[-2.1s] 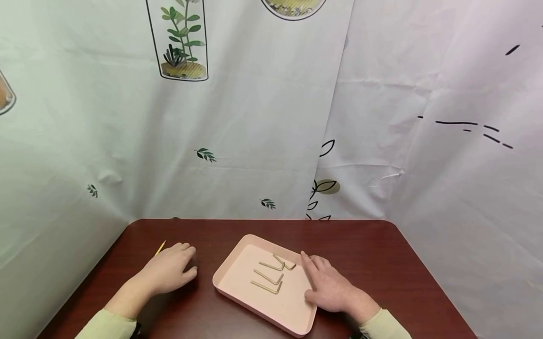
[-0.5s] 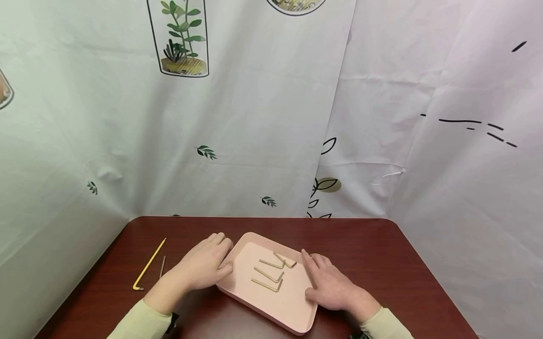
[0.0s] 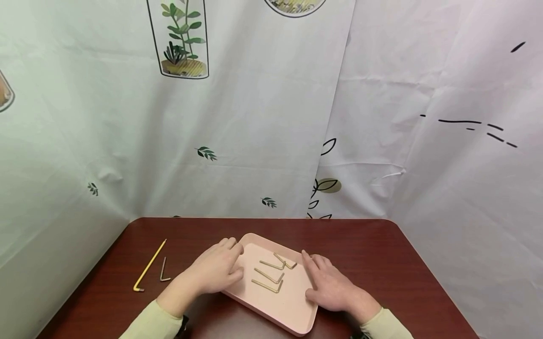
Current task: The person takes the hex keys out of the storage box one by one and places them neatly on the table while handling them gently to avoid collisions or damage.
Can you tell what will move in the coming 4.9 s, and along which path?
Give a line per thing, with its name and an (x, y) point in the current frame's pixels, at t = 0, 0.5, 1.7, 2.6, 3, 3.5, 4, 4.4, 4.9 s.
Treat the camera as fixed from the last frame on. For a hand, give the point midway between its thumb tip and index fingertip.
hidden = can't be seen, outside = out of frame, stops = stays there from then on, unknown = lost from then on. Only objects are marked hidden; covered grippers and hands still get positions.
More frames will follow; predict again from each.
left hand: (234, 265) (241, 270) (259, 281) (263, 290) (265, 293) (266, 295) (270, 295) stops

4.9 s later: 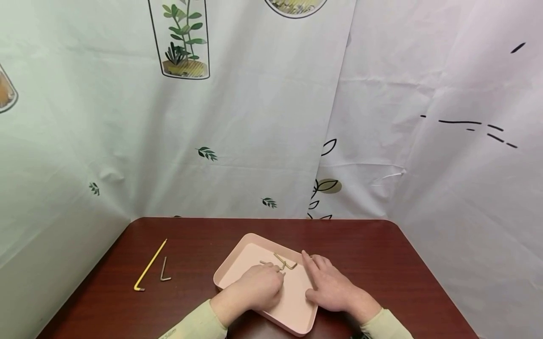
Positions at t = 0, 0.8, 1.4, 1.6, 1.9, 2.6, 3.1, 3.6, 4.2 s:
brass L-shaped hex key: hidden hidden hidden hidden hidden (270, 283) (260, 277) (249, 272) (235, 270)
left hand: (272, 293) (269, 294) (266, 296) (264, 296) (264, 296) (259, 289) (248, 283) (237, 280) (226, 275)

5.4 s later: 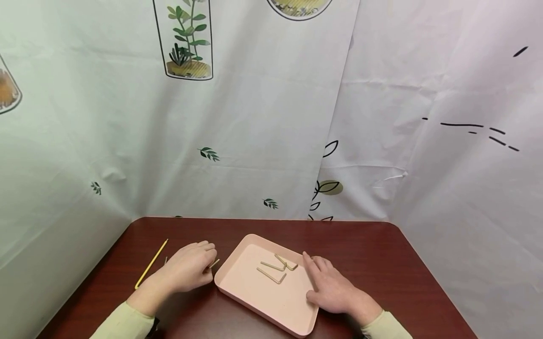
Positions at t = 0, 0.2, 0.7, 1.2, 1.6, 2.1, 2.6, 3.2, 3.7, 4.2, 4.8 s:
brass L-shaped hex key: (212, 265) (209, 264) (205, 266) (200, 269) (199, 270) (196, 271) (190, 273) (188, 274) (188, 273) hidden hidden
left hand: (197, 273) (193, 272) (191, 274) (185, 276) (185, 277) (180, 277) (173, 279) (170, 282) (175, 280) (188, 272) (206, 265)

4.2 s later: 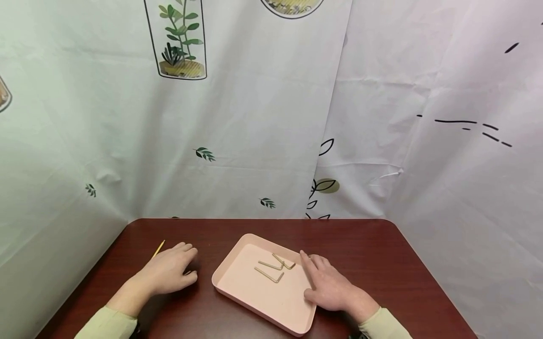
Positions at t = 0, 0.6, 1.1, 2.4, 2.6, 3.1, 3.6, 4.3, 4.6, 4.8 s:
left hand: (185, 273) (203, 266) (213, 263) (240, 264) (243, 266) (248, 270) (253, 275) (260, 280) (263, 282) (265, 283)

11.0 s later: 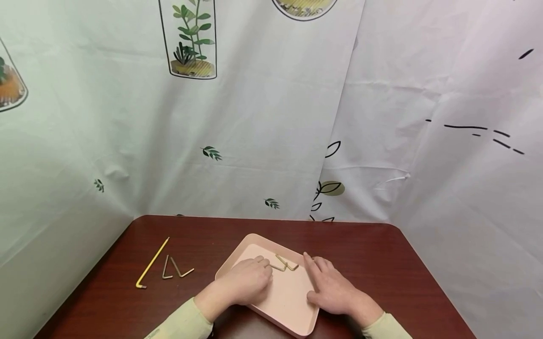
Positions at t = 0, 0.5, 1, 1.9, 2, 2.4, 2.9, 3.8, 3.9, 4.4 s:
brass L-shaped hex key: hidden (262, 271) (251, 263) (232, 252) (230, 251) (221, 249) (214, 251) (207, 257) stops
left hand: (261, 285) (252, 277) (241, 270) (218, 261) (217, 260) (210, 257) (203, 259) (196, 263) stops

